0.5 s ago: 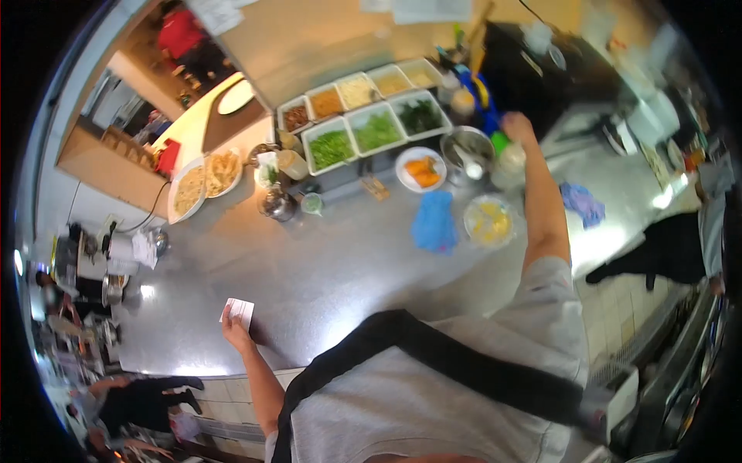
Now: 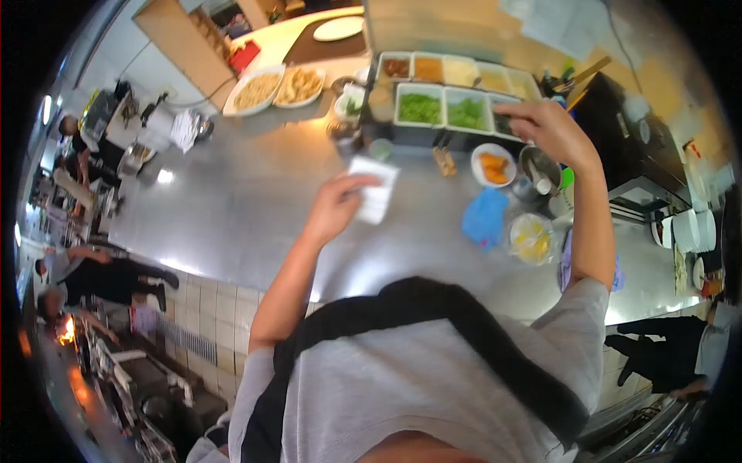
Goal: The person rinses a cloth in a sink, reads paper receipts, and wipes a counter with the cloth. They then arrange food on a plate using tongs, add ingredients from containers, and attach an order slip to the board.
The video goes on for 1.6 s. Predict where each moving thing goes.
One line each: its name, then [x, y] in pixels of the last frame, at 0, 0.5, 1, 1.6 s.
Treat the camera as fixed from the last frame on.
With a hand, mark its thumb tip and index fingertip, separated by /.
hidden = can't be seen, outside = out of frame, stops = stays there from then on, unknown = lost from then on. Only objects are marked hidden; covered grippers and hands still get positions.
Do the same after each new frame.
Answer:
white paper order slip: [373, 190] [397, 199] [401, 107] [425, 12]
left hand: [353, 201]/[373, 186] [374, 205]/[399, 194] [365, 212]/[376, 196] [273, 221]/[256, 211]
right hand: [517, 127]/[502, 110] [409, 168]/[368, 139] [416, 96]/[415, 90] [440, 8]/[440, 5]

